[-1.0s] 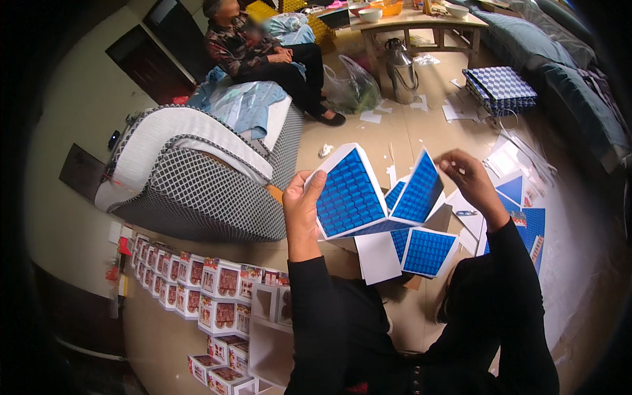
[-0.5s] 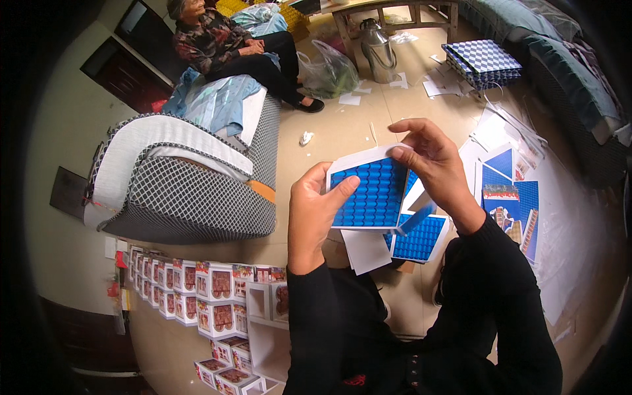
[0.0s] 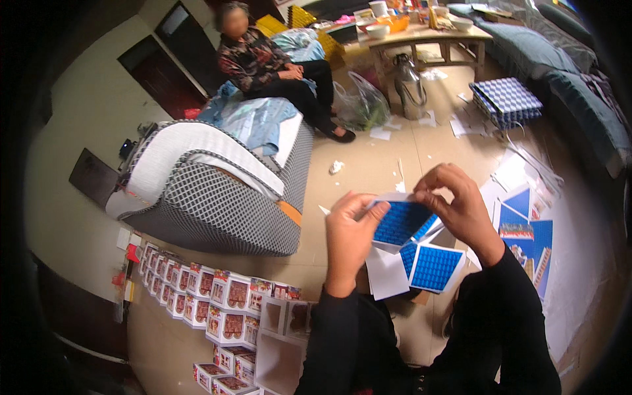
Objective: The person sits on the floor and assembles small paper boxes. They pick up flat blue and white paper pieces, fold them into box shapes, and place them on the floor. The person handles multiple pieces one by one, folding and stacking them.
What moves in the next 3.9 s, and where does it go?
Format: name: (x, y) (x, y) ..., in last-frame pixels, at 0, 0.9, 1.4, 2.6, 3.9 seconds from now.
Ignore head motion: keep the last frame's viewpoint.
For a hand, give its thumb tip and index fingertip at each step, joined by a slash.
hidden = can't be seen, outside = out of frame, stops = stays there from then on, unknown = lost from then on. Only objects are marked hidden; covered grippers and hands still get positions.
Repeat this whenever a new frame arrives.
blue and white folded paper piece: (401, 221) (416, 219) (414, 217) (410, 218) (430, 202)
left hand: (385, 204)/(379, 204) (407, 207)/(401, 199) (402, 204)/(394, 197) (398, 204)/(395, 197) (351, 191)/(367, 177)
right hand: (419, 197)/(423, 191) (419, 198)/(422, 197) (425, 192)/(422, 193) (419, 203)/(418, 190) (469, 151)/(459, 156)

